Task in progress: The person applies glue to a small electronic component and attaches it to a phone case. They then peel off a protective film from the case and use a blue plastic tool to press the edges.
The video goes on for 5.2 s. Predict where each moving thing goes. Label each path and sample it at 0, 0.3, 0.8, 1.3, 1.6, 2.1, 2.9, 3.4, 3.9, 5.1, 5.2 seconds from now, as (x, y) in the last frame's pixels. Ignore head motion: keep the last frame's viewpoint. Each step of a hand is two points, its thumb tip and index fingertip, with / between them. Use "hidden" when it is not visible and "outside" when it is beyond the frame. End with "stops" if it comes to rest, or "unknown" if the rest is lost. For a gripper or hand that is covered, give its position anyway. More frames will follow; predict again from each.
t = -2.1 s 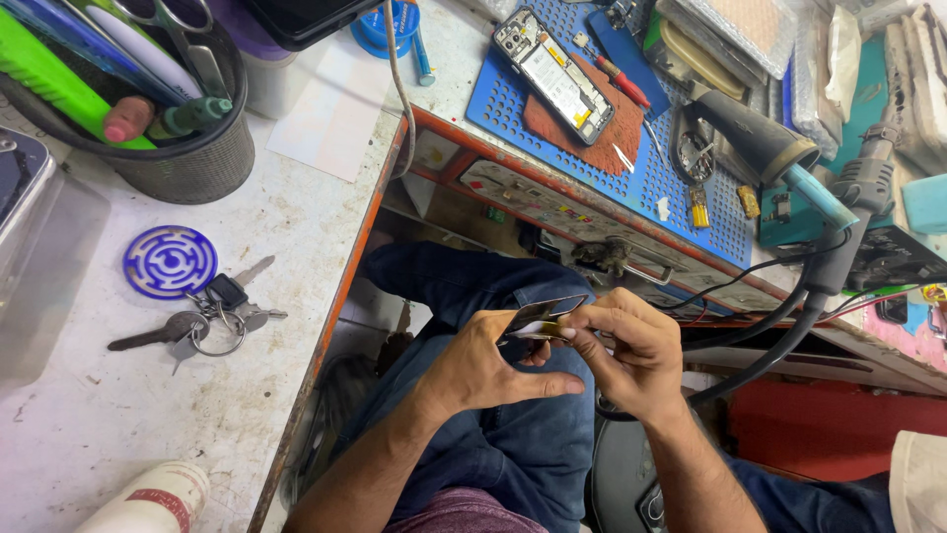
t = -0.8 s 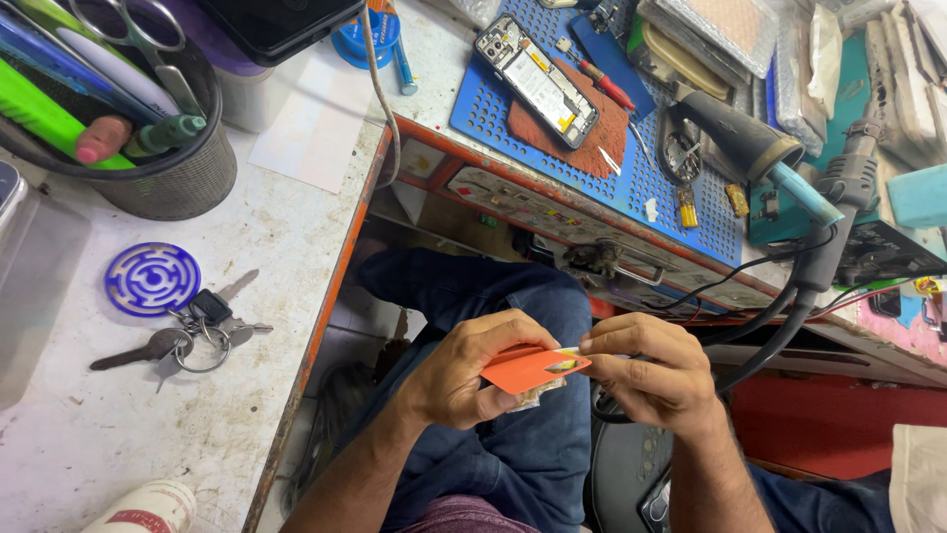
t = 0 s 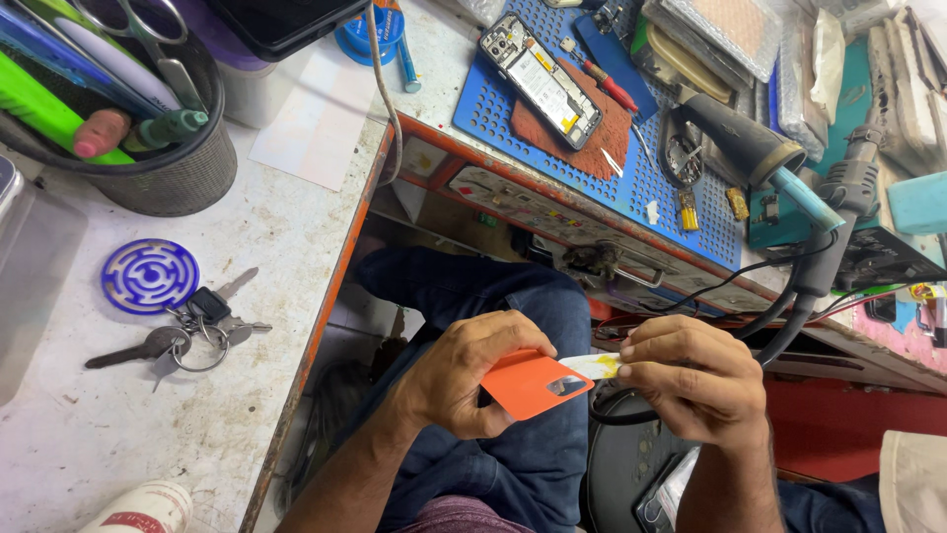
orange and black phone back cover: (533, 383) (537, 381) (547, 362) (530, 362) (517, 383) (504, 322) (493, 339) (500, 339) (500, 342) stops
yellow and white plastic pry card: (593, 366) (593, 366) (547, 383) (546, 351) (558, 334) (567, 305) (554, 324) (551, 330) (546, 335) stops
left hand: (516, 403)/(543, 354) (529, 406)/(546, 352) (545, 393)/(548, 349) (531, 422)/(535, 351) (499, 346)/(543, 347) (450, 368)/(464, 272) (391, 304)/(493, 280) (415, 281)/(485, 267) (438, 283)/(489, 277) (458, 282)/(508, 282) (458, 281)/(509, 281)
right hand: (619, 371)/(624, 365) (611, 373)/(620, 367) (580, 385)/(561, 374) (576, 359)/(568, 334) (584, 336)/(576, 316) (576, 311)/(575, 291) (558, 336)/(557, 303) (551, 338)/(548, 329) (542, 345)/(545, 338) stops

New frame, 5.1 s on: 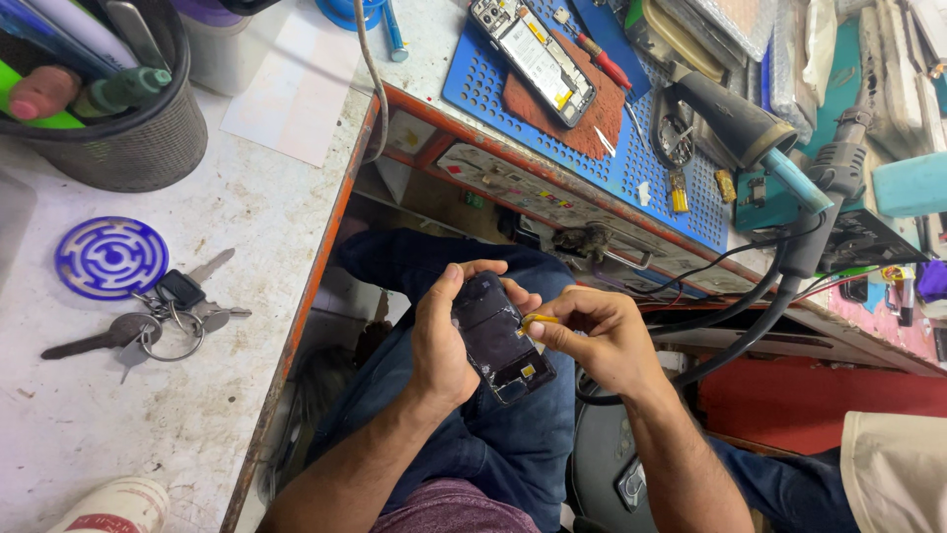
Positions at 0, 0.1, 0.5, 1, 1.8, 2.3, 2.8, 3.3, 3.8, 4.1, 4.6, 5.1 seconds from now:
right hand: (535, 332)/(537, 323) (536, 330)/(537, 324) (534, 324)/(538, 320) (534, 314)/(536, 311) (535, 311)/(536, 310) (532, 318)/(535, 317) (530, 314)/(532, 314) (531, 307)/(533, 307) (528, 304)/(529, 299) (527, 312)/(528, 307) (525, 301)/(527, 296) (521, 309)/(525, 305)

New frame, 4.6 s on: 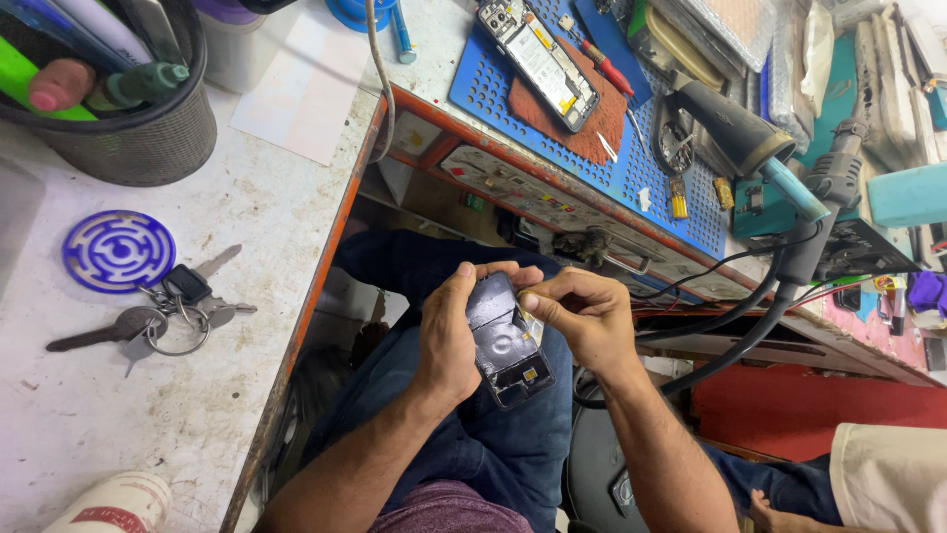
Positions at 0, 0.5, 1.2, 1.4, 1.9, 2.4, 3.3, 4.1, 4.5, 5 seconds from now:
orange and black phone back cover: (506, 341) (504, 341) (426, 289) (450, 311) (397, 269) (446, 330) (444, 327) (440, 331) (447, 314) (470, 334)
yellow and white plastic pry card: (530, 323) (525, 325) (462, 264) (459, 269) (437, 253) (461, 285) (459, 285) (456, 289) (465, 279) (496, 308)
white squeeze bottle with nozzle: (114, 509) (114, 509) (114, 509) (114, 509) (440, 308) (584, 232) (585, 237) (563, 217) (173, 490) (113, 502)
left hand: (462, 266)/(513, 269) (461, 264)/(510, 266) (372, 238)/(416, 221) (370, 241)/(412, 223) (365, 250)/(400, 226) (368, 252)/(413, 235) (362, 251)/(408, 234) (361, 250)/(410, 234) (379, 239)/(426, 228) (428, 252)/(474, 254)
right hand: (527, 303)/(528, 299) (522, 310)/(526, 307) (437, 411)/(444, 326) outside/(154, 461) (434, 349)/(429, 290) (596, 250)/(561, 230) (592, 254)/(558, 237) (551, 257)/(571, 190) outside/(111, 466) (528, 292)/(537, 259)

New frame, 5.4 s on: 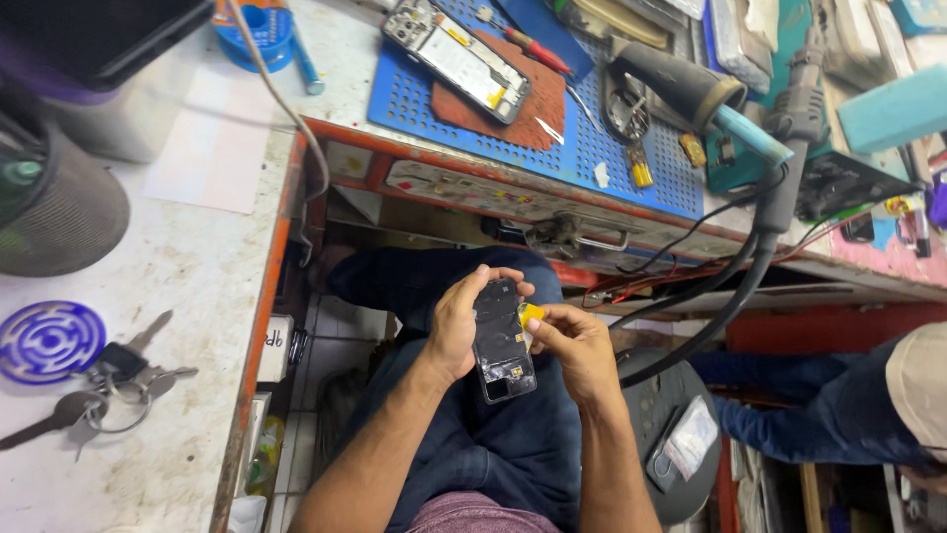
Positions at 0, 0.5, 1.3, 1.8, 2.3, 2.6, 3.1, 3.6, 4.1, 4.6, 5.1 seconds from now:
orange and black phone back cover: (502, 339) (524, 340) (523, 339) (523, 340) (523, 338) (523, 340) (523, 339) (527, 336) (541, 309) (542, 320) (552, 321)
yellow and white plastic pry card: (531, 318) (547, 328) (541, 328) (541, 328) (542, 324) (545, 329) (547, 344) (554, 355) (553, 344) (557, 338) (559, 339)
left hand: (478, 267)/(514, 275) (511, 271)/(543, 285) (517, 275)/(547, 288) (517, 275)/(546, 288) (511, 273)/(542, 286) (506, 269)/(538, 282) (505, 267)/(538, 280) (486, 264)/(535, 274) (487, 296)/(505, 270) (512, 300)/(517, 296) (536, 316)/(540, 286)
right hand: (531, 323)/(530, 313) (549, 328)/(547, 318) (546, 324)/(547, 319) (545, 324)/(546, 318) (544, 320)/(545, 314) (550, 324)/(551, 314) (555, 342)/(551, 330) (562, 353)/(559, 345) (564, 351)/(568, 337) (566, 338)/(572, 320) (565, 342)/(573, 321)

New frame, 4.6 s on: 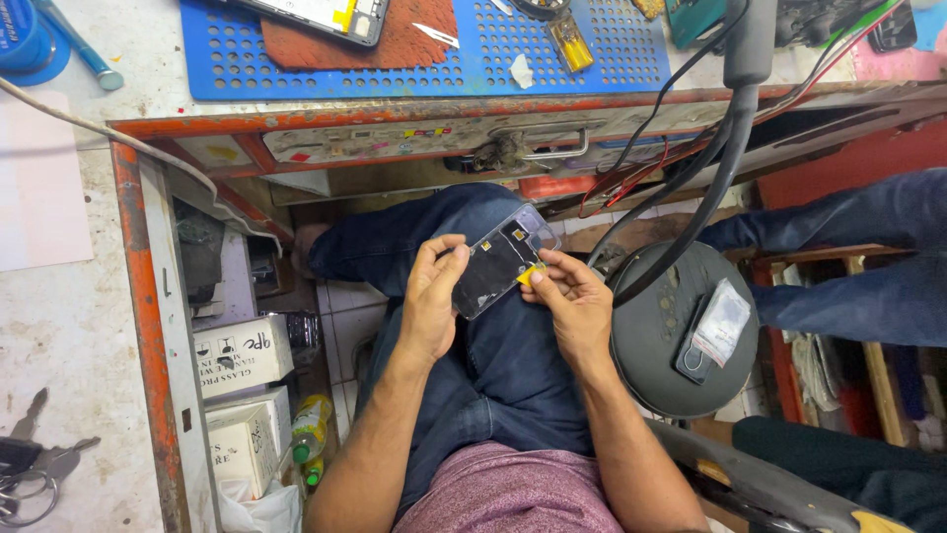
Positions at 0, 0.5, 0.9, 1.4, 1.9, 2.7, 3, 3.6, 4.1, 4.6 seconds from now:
orange and black phone back cover: (502, 262) (504, 265) (500, 271) (501, 273) (495, 283) (482, 285) stops
yellow and white plastic pry card: (528, 275) (530, 277) (525, 282) (527, 280) (521, 276) (513, 283) (512, 286) (511, 293) stops
left hand: (460, 250)/(468, 242) (483, 263)/(481, 227) (484, 266)/(476, 220) (488, 272)/(480, 228) (490, 279)/(477, 268) (476, 272)/(468, 271) stops
right hand: (537, 274)/(542, 251) (537, 278)/(542, 252) (531, 284)/(533, 255) (534, 284)/(537, 254) (527, 281)/(532, 250) (521, 289)/(522, 269) (519, 289)/(521, 273) (517, 295)/(518, 282) (520, 299)/(521, 286) (519, 302)/(519, 288)

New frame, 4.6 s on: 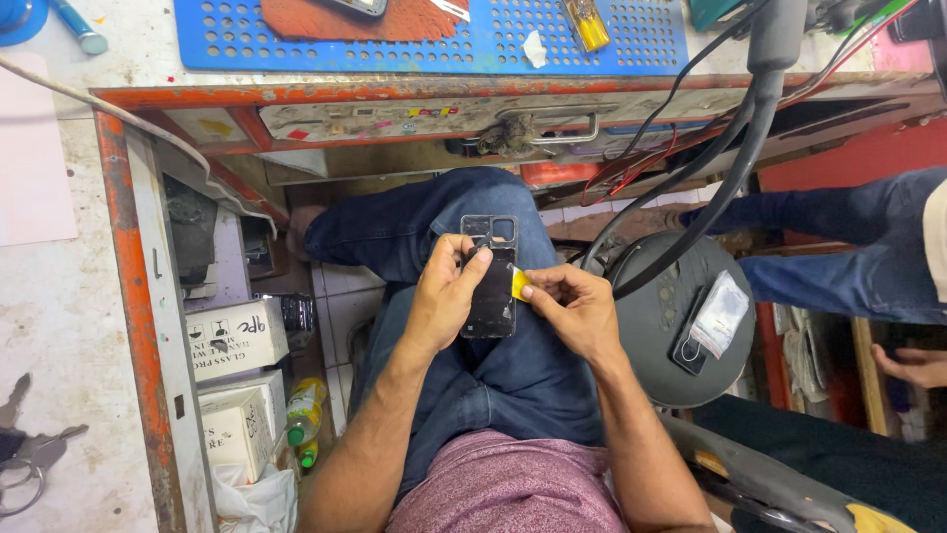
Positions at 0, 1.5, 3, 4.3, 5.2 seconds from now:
yellow and white plastic pry card: (519, 283) (520, 290) (521, 296) (520, 301) (532, 300)
left hand: (485, 253)/(477, 256) (486, 254)/(479, 254) (487, 254)/(482, 255) (487, 254)/(482, 254) (506, 291)/(497, 223)
right hand: (525, 289)/(526, 275) (524, 296)/(523, 280) (526, 305)/(525, 286) (526, 310)/(525, 290) (537, 302)/(535, 286)

